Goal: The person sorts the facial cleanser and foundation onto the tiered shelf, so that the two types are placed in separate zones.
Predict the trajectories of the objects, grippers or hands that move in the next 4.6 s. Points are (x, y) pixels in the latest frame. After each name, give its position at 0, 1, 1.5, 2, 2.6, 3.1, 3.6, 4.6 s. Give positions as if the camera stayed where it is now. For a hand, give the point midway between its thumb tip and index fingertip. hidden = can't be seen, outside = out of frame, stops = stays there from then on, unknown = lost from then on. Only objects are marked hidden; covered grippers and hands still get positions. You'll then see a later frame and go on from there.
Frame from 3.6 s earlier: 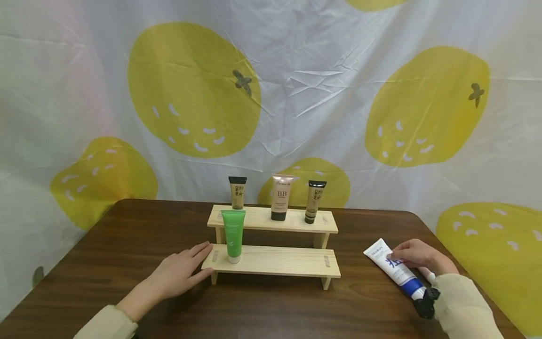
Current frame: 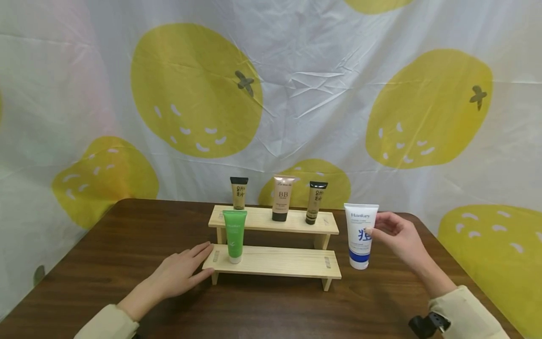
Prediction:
white cleanser tube with blue band: (360, 236) (329, 239) (315, 239) (300, 238) (283, 237) (278, 236) stops
right hand: (366, 221) (336, 225) (323, 224) (309, 223) (294, 223) (288, 223) (289, 225) (308, 222)

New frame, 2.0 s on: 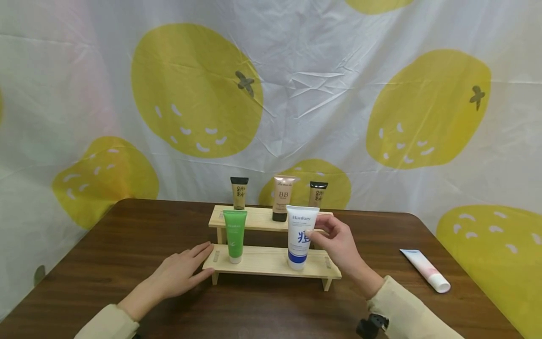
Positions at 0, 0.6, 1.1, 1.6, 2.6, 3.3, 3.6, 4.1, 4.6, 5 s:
white cleanser tube with blue band: (300, 238) (284, 237) (279, 236) stops
right hand: (309, 223) (295, 223) (289, 223) (289, 225) (308, 222) (343, 221) (354, 221) (368, 223) (381, 227) (388, 228)

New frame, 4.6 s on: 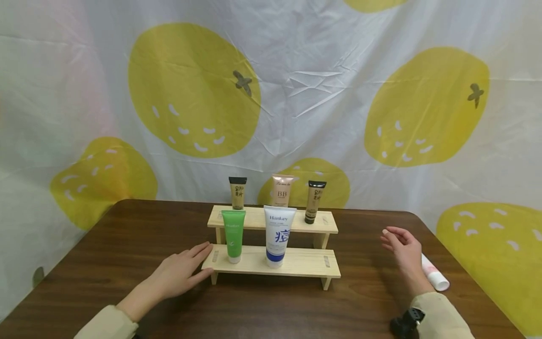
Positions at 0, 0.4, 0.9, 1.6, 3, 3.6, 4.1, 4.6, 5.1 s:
pale blue and pink cleanser tube: (428, 268) (428, 268) (428, 268) (428, 268) (421, 269) (418, 269) (415, 267) (403, 261) (386, 256)
right hand: (380, 225) (387, 227) (401, 227) (414, 239) (414, 250) (411, 246) (409, 245) (398, 238) (386, 232)

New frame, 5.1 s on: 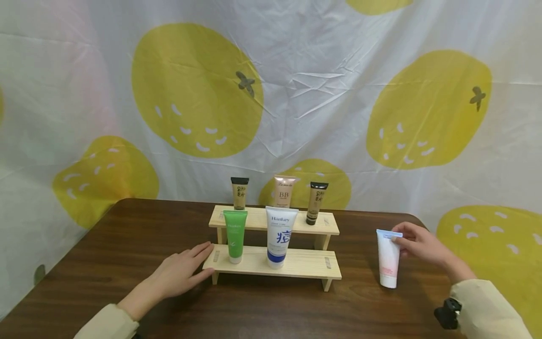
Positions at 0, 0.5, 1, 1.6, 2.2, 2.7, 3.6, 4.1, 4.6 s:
pale blue and pink cleanser tube: (389, 258) (378, 258) (370, 256) (363, 254) (349, 253) (335, 248) (320, 244) (317, 241) (315, 240)
right hand: (387, 234) (379, 235) (372, 231) (365, 227) (352, 226) (339, 222) (326, 220) (324, 217) (322, 218)

